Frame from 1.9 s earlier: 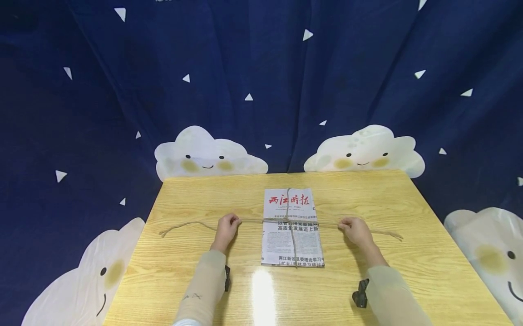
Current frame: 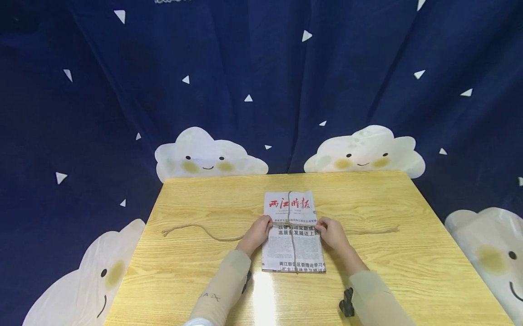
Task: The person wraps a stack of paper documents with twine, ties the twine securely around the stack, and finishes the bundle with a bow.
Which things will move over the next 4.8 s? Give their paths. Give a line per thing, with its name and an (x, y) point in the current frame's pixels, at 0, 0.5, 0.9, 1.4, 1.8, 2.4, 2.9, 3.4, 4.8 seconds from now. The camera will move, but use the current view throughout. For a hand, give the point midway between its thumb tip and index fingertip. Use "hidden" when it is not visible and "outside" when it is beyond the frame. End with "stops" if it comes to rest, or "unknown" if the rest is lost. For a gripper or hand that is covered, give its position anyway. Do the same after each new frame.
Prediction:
left hand: (274, 225) (273, 226) (274, 227) (262, 229) (276, 214) (284, 221) (289, 221) stops
right hand: (318, 227) (321, 229) (320, 229) (317, 234) (317, 234) (317, 234) (317, 234) (318, 232) (313, 208)

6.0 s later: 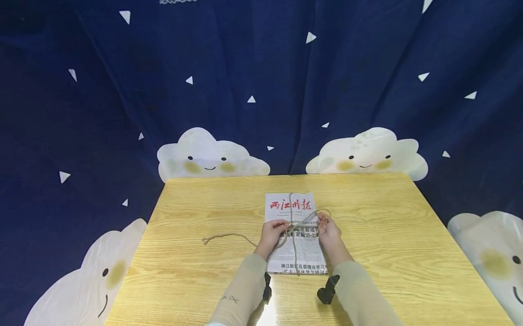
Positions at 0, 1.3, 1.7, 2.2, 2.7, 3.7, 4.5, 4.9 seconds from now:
right hand: (324, 210) (307, 215) (315, 233) (311, 234) (300, 216) (300, 218) (307, 221) (305, 222)

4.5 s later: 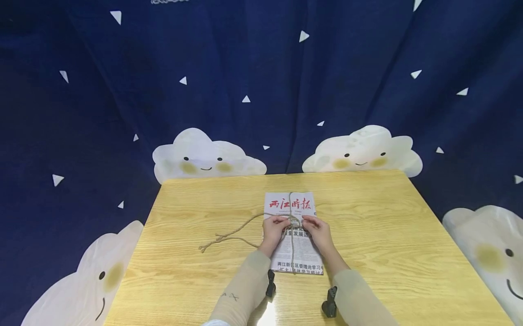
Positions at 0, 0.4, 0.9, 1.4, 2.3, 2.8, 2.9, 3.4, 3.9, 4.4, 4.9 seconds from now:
left hand: (292, 220) (297, 221) (285, 216) (255, 214) (274, 215) (283, 231) (284, 232) (288, 234) (285, 221) (287, 228) (289, 230)

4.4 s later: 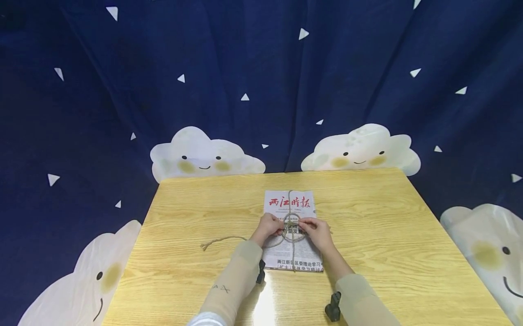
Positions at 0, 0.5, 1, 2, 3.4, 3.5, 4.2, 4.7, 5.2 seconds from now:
left hand: (286, 227) (288, 229) (285, 223) (288, 226) (292, 224) (293, 223) (306, 235) (298, 239) (297, 237)
right hand: (301, 223) (302, 222) (303, 222) (303, 223) (293, 248) (293, 250) (291, 255) stops

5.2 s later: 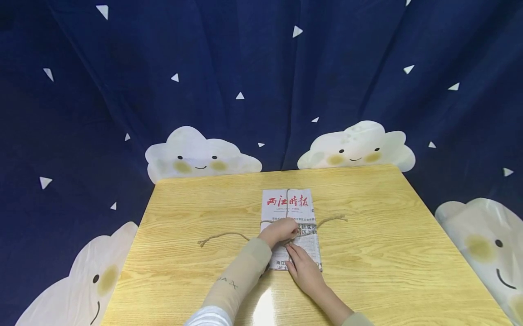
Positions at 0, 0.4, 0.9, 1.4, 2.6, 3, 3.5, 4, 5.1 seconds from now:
brown twine: (289, 230) (290, 229) (289, 222) (291, 223) (292, 220) (291, 220) (289, 217) (289, 217) (285, 221)
left hand: (295, 235) (297, 231) (287, 218) (273, 222) (266, 224) (264, 225) (262, 218) (262, 210) (262, 207)
right hand: (289, 253) (290, 251) (304, 219) (316, 207) (329, 205) (330, 207) (322, 198) (316, 199) (311, 206)

